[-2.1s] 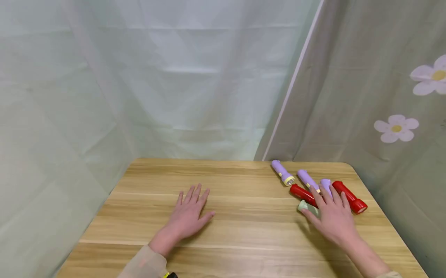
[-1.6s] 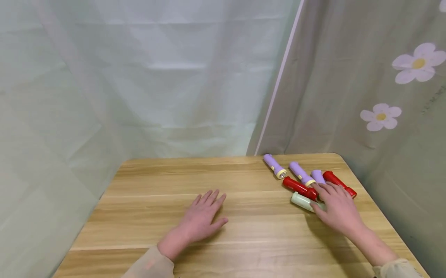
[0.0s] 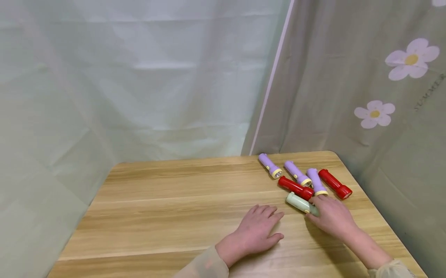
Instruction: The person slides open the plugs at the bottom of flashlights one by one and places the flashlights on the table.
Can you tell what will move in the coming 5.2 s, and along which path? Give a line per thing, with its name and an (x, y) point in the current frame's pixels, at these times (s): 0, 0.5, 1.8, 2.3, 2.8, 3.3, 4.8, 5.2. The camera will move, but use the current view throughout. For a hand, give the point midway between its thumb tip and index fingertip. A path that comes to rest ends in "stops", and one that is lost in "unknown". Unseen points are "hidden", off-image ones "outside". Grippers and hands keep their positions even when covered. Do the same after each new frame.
pale green flashlight: (302, 205) (301, 205) (299, 209) (292, 200) (284, 196) (270, 195) (251, 201) (251, 201)
left hand: (277, 225) (276, 227) (269, 231) (260, 221) (254, 212) (237, 194) (232, 193) (232, 193)
right hand: (301, 211) (300, 214) (295, 217) (287, 205) (278, 202) (264, 200) (247, 205) (248, 205)

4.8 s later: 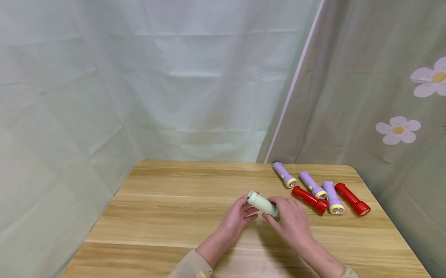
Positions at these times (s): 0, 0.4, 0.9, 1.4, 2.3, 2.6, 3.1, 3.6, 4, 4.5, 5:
pale green flashlight: (263, 205) (263, 206) (261, 203) (258, 202) (256, 201) stops
right hand: (259, 209) (260, 210) (258, 208) (255, 207) (253, 205) (252, 205) (250, 206) stops

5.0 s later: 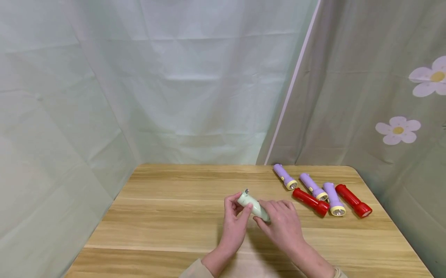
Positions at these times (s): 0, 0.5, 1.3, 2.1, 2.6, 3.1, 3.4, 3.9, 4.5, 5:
pale green flashlight: (254, 206) (254, 207) (253, 207) (254, 204) (252, 203) (245, 202) (236, 199) (215, 193) (180, 193) (162, 193)
left hand: (240, 200) (240, 200) (240, 199) (245, 203) (246, 203) (237, 200) (228, 197) (208, 190) (172, 189) (153, 190)
right hand: (250, 211) (249, 212) (249, 213) (251, 208) (249, 207) (244, 209) (248, 210) (257, 215) (259, 216) (260, 218)

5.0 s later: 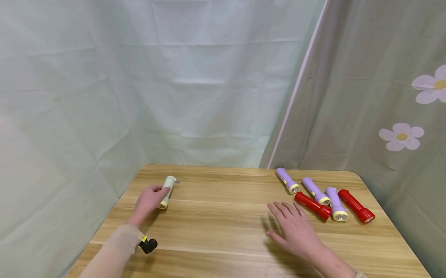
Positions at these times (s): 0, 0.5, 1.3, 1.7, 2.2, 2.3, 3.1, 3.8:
left hand: (157, 189) (156, 191) (151, 184) (160, 180) (180, 181) (186, 184) (229, 210) (254, 235)

